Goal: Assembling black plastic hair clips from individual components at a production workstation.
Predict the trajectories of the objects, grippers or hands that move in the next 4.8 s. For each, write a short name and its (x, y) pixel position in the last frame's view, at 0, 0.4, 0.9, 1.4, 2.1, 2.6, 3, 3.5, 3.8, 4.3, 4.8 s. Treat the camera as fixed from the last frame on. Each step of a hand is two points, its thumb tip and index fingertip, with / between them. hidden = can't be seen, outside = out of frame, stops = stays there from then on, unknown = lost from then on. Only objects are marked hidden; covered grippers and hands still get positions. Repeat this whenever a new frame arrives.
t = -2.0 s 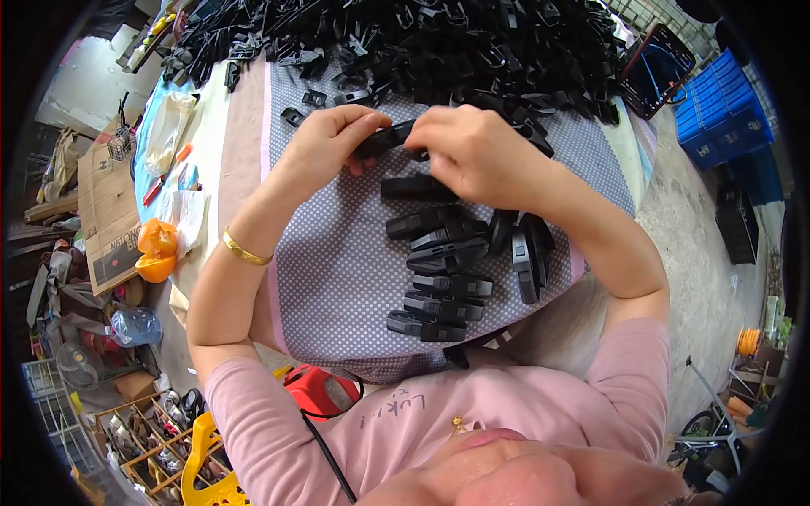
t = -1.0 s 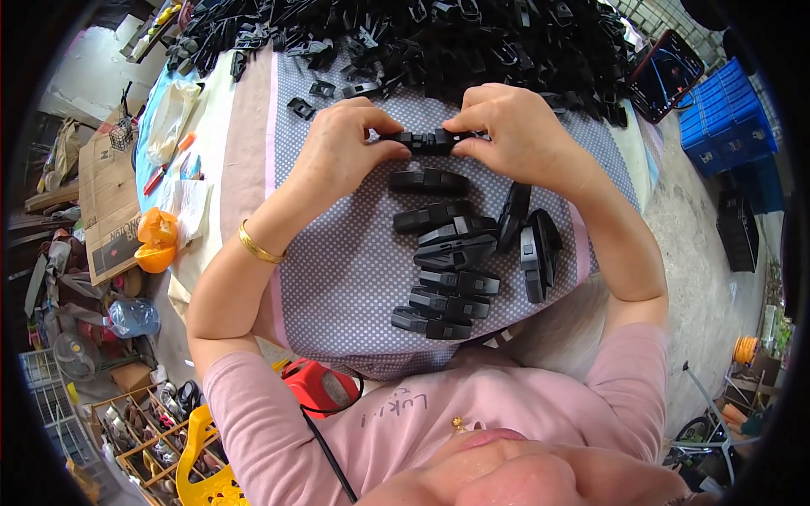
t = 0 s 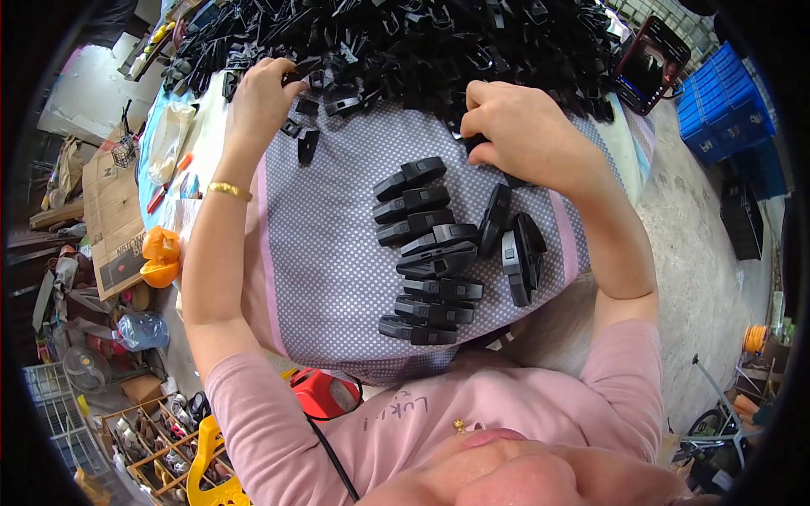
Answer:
black plastic hair clip: (301, 71) (403, 147) (383, 137) (398, 137) (400, 139) (414, 173) stops
black plastic hair clip: hidden hidden hidden hidden hidden hidden (342, 55) (340, 87) (337, 93) (380, 118) (398, 159)
left hand: (294, 83)/(287, 66) (399, 160)/(391, 137) (374, 132)/(380, 112) (386, 153)/(379, 132) (378, 156)/(380, 133) (368, 114)/(373, 101) (332, 63)/(340, 45) (331, 88)/(336, 69) (333, 99)/(335, 77) (384, 136)/(375, 109) (386, 141)/(398, 124)
right hand: (473, 154)/(469, 129) (425, 137)/(425, 119) (421, 127)/(406, 103) (420, 128)/(408, 108) (420, 141)/(412, 122) (441, 145)/(446, 118) (452, 146)/(446, 136) (431, 145)/(412, 135) (437, 147)/(426, 130) (453, 192)/(431, 178) (444, 175)/(430, 155)

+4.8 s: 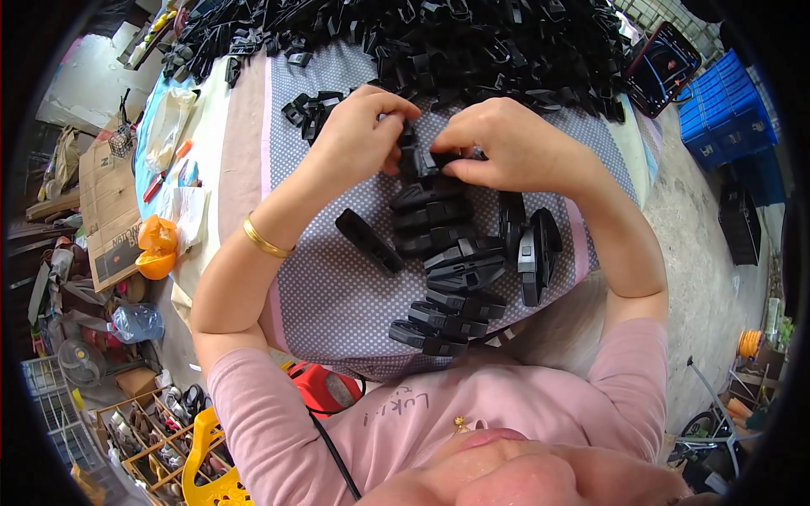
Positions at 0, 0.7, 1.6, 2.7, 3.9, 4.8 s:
black plastic hair clip: (409, 149) (432, 144) (429, 222) stops
black plastic hair clip: hidden hidden (377, 66) (378, 87) (424, 135) (436, 199)
left hand: (397, 130)/(409, 113) (405, 158)/(397, 139) (352, 80)/(365, 36) (363, 88)/(368, 71) (409, 149)/(404, 131) (370, 55)/(364, 52)
right hand: (457, 167)/(443, 146) (463, 144)/(453, 124) (453, 116)/(447, 94) (452, 134)/(443, 113) (447, 150)/(436, 125) (460, 115)/(446, 88)

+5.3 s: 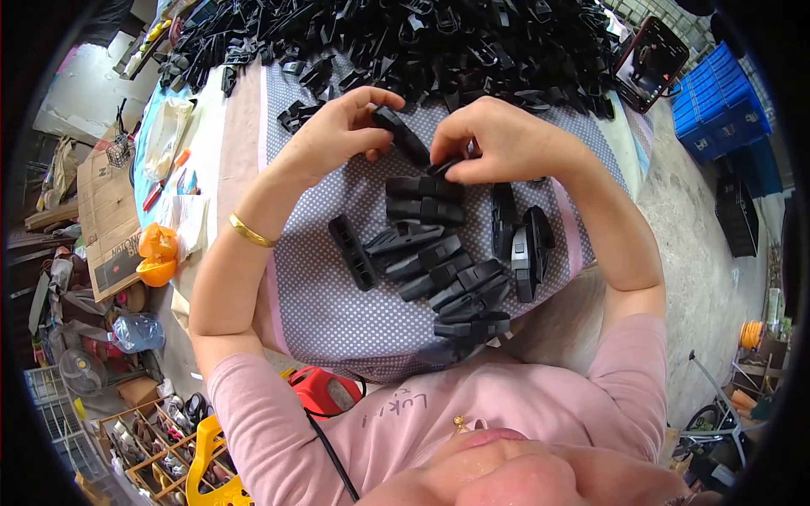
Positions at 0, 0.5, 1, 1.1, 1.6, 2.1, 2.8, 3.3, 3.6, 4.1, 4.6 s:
black plastic hair clip: (401, 135) (406, 141) (417, 137) (415, 137) (434, 177) stops
black plastic hair clip: hidden hidden hidden hidden hidden (325, 40) (418, 130) (419, 129) (417, 129) (415, 142) (456, 192)
left hand: (388, 135)/(397, 102) (406, 131)/(415, 118) (384, 153)/(380, 136) (390, 155)/(387, 138) (359, 65)/(351, 65) (316, 45)/(310, 51) (397, 146)/(395, 126) (388, 144)/(385, 129) (392, 144)/(388, 127) (392, 159)/(390, 136) (438, 177)/(434, 159)
right hand: (454, 173)/(438, 157) (443, 139)/(421, 115) (451, 134)/(436, 113) (444, 141)/(430, 119) (494, 171)/(491, 133) (448, 136)/(435, 117) (434, 135)/(431, 111) (450, 127)/(450, 108) (449, 126)/(449, 108) (446, 146)/(447, 130) (455, 123)/(466, 96)

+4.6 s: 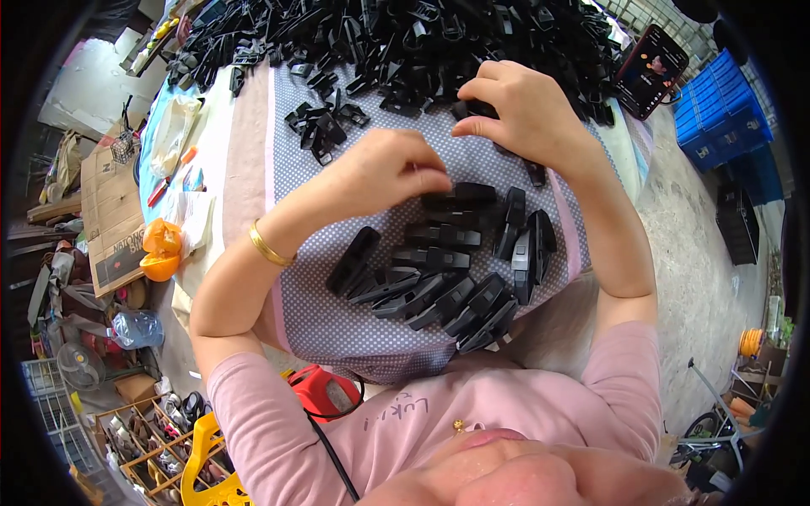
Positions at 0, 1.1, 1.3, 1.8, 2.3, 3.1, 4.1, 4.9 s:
black plastic hair clip: hidden (416, 146) (414, 152) (414, 147) (420, 147) (446, 202) stops
black plastic hair clip: hidden (412, 73) (412, 73) (412, 73) (412, 73) (414, 63) (413, 154) (428, 179)
left hand: (440, 179)/(437, 162) (383, 155)/(397, 123) (390, 158)/(401, 125) (397, 158)/(393, 139) (398, 160)/(397, 141) (407, 78)/(394, 53) (390, 172)/(376, 153) (408, 107)/(397, 87)
right hand: (458, 127)/(469, 101) (456, 131)/(450, 113) (454, 125)/(440, 107) (443, 145)/(437, 123) (455, 150)/(453, 131) (448, 112)/(444, 93) (444, 155)/(438, 133) (432, 123)/(436, 92)

